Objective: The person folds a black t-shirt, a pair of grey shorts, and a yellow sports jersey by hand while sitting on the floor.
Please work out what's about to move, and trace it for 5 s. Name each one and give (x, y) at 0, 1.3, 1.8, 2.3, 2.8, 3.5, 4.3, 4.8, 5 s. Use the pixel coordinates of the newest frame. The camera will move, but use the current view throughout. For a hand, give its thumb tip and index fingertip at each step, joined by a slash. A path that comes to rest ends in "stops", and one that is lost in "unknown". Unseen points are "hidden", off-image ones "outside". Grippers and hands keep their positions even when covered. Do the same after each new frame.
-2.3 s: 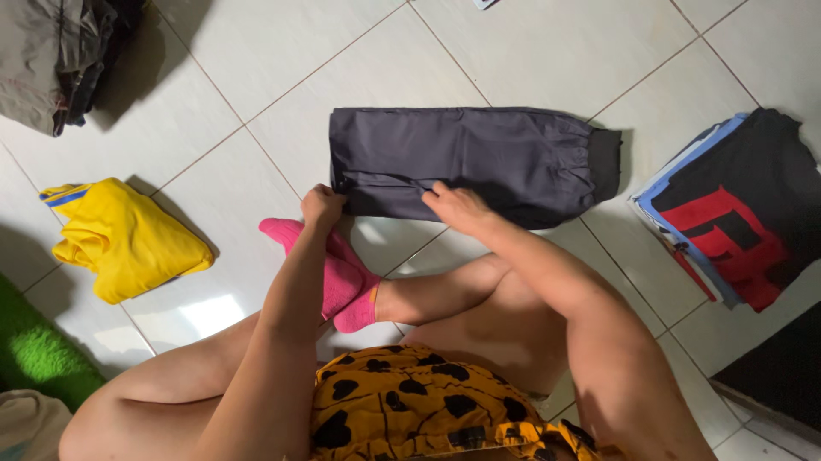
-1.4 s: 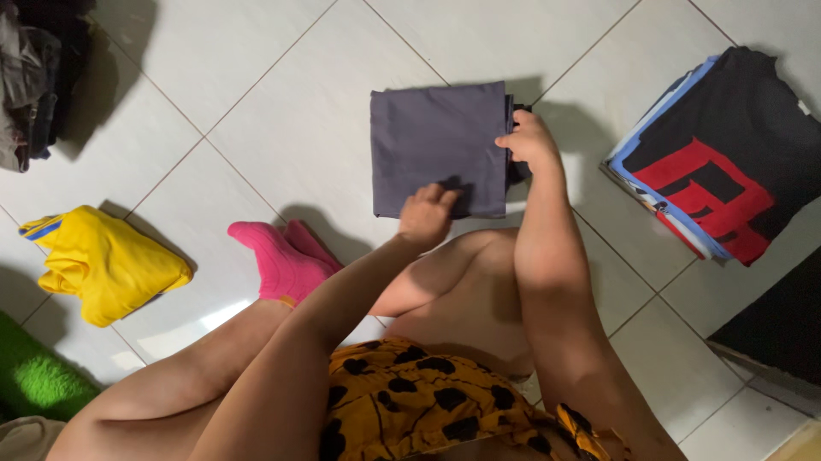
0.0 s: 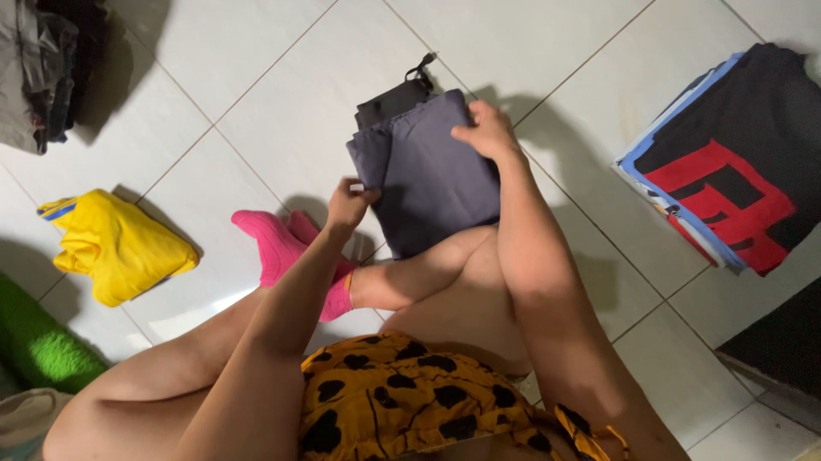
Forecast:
dark grey shorts: (427, 172) (409, 145) (403, 151) (405, 152) (594, 52) (779, 135) (761, 130) (769, 148) (774, 133)
left hand: (377, 199)/(370, 192) (364, 179)/(346, 155) (391, 174)/(374, 136) (343, 125)/(363, 140) (370, 127)/(382, 128) (425, 156)/(426, 156) (432, 167)/(432, 168) (432, 176)/(432, 176) (441, 177)/(441, 177)
right hand: (457, 139)/(468, 123) (457, 115)/(472, 95) (428, 135)/(440, 96) (435, 126)/(433, 120) (709, 68)/(700, 55) outside outside (805, 168)/outside (704, 114)/(809, 85)

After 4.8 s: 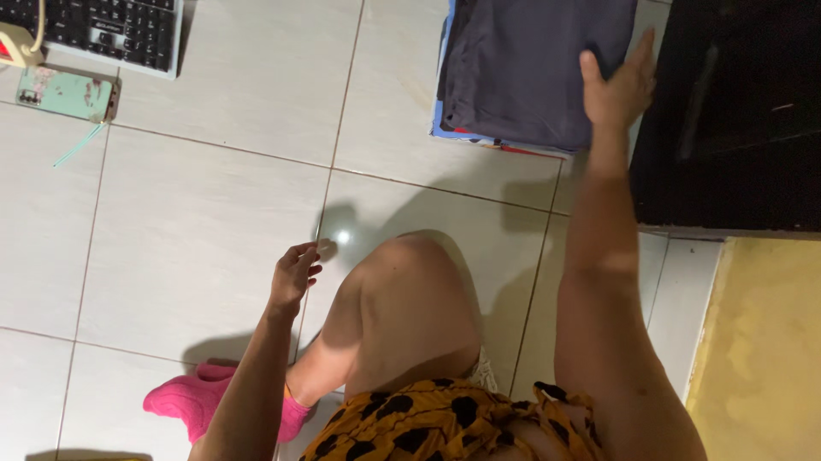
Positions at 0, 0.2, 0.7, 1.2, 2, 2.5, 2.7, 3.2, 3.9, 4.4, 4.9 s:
dark grey shorts: (539, 61) (522, 50) stops
yellow and blue sports jersey: outside outside outside outside outside outside outside outside (132, 458) (194, 334) (195, 332)
left hand: (313, 250)/(317, 246) (320, 247)/(324, 243) (334, 251)/(338, 246) (323, 273)/(326, 266) (162, 409)/(164, 399) (191, 390)/(171, 408) (164, 424)/(188, 460) (243, 371)/(225, 350) (203, 347)/(201, 329) (208, 331)/(188, 335) (203, 335)/(201, 343)
right hand: (578, 56)/(642, 28) (477, 65)/outside (441, 81)/(475, 10) (473, 113)/(533, 59) (281, 333)/(255, 305) (257, 359)/(249, 348) (267, 346)/(262, 336) (204, 315)/(201, 322) (228, 218)/(212, 217) (354, 145)/(351, 119) (326, 233)/(303, 201)

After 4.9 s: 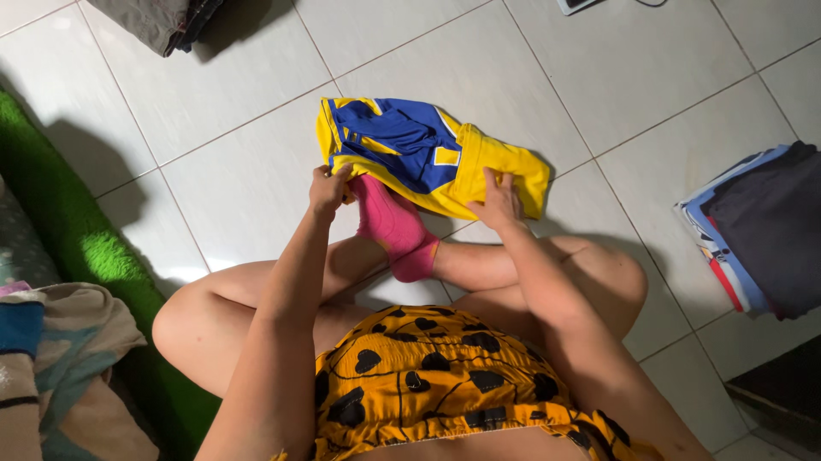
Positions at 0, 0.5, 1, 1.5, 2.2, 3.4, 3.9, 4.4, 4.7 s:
yellow and blue sports jersey: (431, 156) (460, 153) (454, 158) (497, 84) (486, 84) (454, 163) (478, 140) (505, 101) (498, 111)
left hand: (347, 167)/(327, 170) (345, 168)/(337, 191) (334, 164)/(340, 182) (347, 62)/(352, 63) (345, 147)/(338, 145) (299, 176)/(296, 187) (352, 132)/(344, 123) (361, 161)/(355, 148) (348, 170)/(351, 167)
right hand: (474, 204)/(487, 171) (597, 159)/(600, 166) (538, 157)/(589, 167) (645, 89)/(668, 82) (601, 168)/(614, 160) (590, 177)/(600, 161) (610, 167)/(617, 157) (635, 179)/(649, 172) (636, 196)/(655, 187)

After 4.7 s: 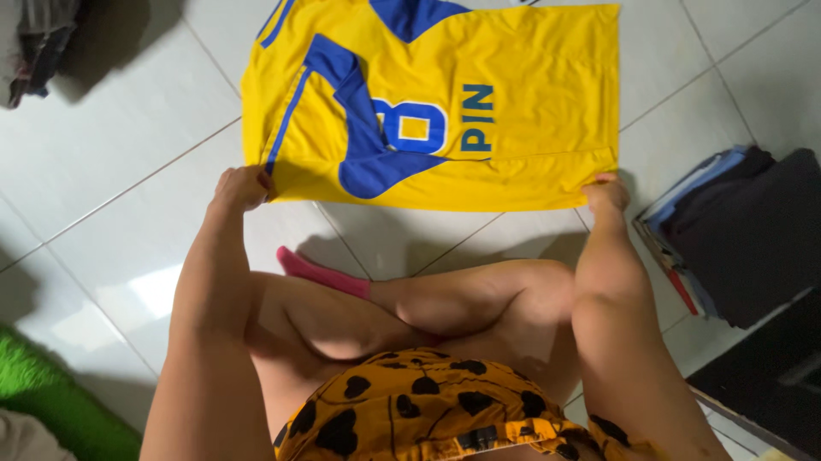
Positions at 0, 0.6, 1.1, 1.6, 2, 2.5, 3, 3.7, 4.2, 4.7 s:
yellow and blue sports jersey: (434, 109) (421, 139) (414, 147) (417, 141) (420, 145) (422, 140) (431, 151) (446, 141) (444, 138) (432, 136)
left hand: (264, 189)/(267, 183) (275, 180)/(271, 176) (319, 148)/(295, 129) (308, 168)/(314, 159) (307, 196)/(315, 180) (315, 218)/(317, 186) (303, 190)/(299, 175) (307, 82)/(278, 57) (302, 166)/(306, 149) (319, 185)/(324, 179)
right hand: (582, 185)/(598, 174) (517, 153)/(526, 136) (345, 163)/(340, 137) (410, 165)/(398, 162) (500, 179)/(493, 168) (511, 194)/(512, 171) (520, 194)/(523, 179) (467, 82)/(467, 48) (373, 153)/(361, 153) (393, 181)/(391, 179)

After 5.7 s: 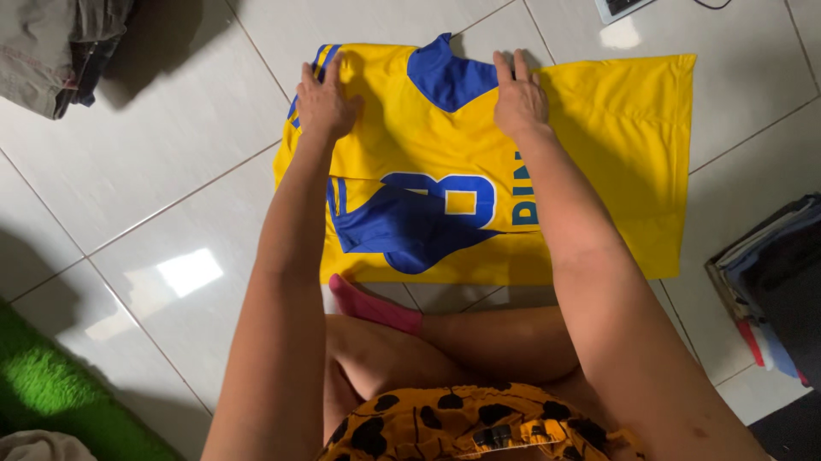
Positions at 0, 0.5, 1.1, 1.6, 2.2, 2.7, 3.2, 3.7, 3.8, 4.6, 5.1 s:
yellow and blue sports jersey: (485, 166) (474, 190) (463, 250) (459, 243) (461, 254) (448, 263) (458, 269) (450, 262) (437, 260) (451, 243) (446, 243)
left hand: (359, 100)/(332, 53) (311, 81)/(312, 87) (288, 259)/(275, 250) (322, 256)/(298, 231) (290, 263)/(286, 263) (312, 263)/(317, 250) (312, 283)/(311, 272) (314, 266)/(303, 267) (303, 257)/(286, 250) (275, 196)/(244, 179) (239, 184)/(231, 175)
right hand: (502, 100)/(495, 59) (558, 115)/(548, 103) (630, 275)/(643, 259) (623, 259)/(639, 248) (653, 255)/(673, 248) (444, 261)/(441, 239) (418, 248)/(413, 242) (510, 245)/(509, 232) (557, 230)/(561, 217) (634, 200)/(650, 198) (662, 197)/(678, 182)

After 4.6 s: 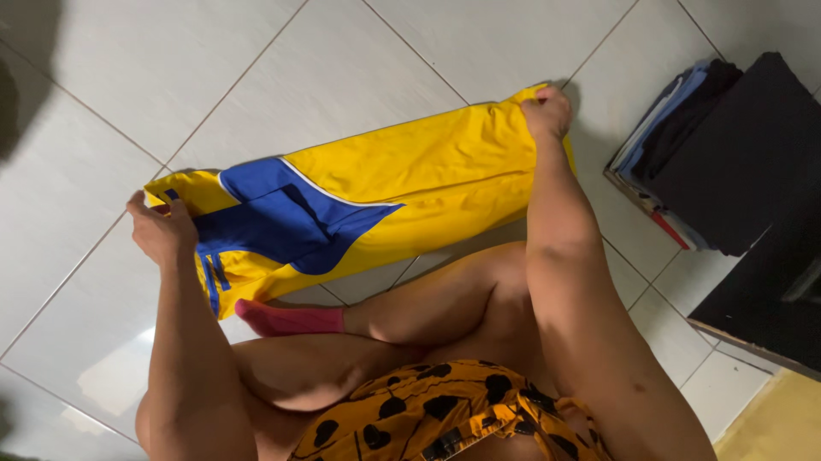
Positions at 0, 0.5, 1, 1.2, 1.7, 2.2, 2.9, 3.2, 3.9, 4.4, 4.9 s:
yellow and blue sports jersey: (367, 197) (359, 197) (361, 186) (363, 185) (374, 176) (373, 173) (350, 173) (318, 206) (299, 228) (298, 234) (287, 233)
left hand: (180, 204)/(144, 197) (142, 204)/(133, 199) (148, 209)/(118, 204) (205, 195)/(179, 179) (303, 211)/(310, 192) (324, 230)/(311, 197) (359, 320)/(351, 283) (351, 312)/(340, 284) (359, 302)/(353, 268) (358, 297)/(354, 268) (355, 296)/(350, 265)
right hand: (527, 102)/(541, 95) (543, 87)/(552, 68) (563, 84)/(588, 57) (566, 104)/(581, 98) (562, 124)/(572, 113) (574, 94)/(577, 101) (505, 114)/(511, 101) (419, 140)/(422, 106) (402, 212)/(395, 189) (326, 172)/(332, 163) (331, 191)/(337, 148)

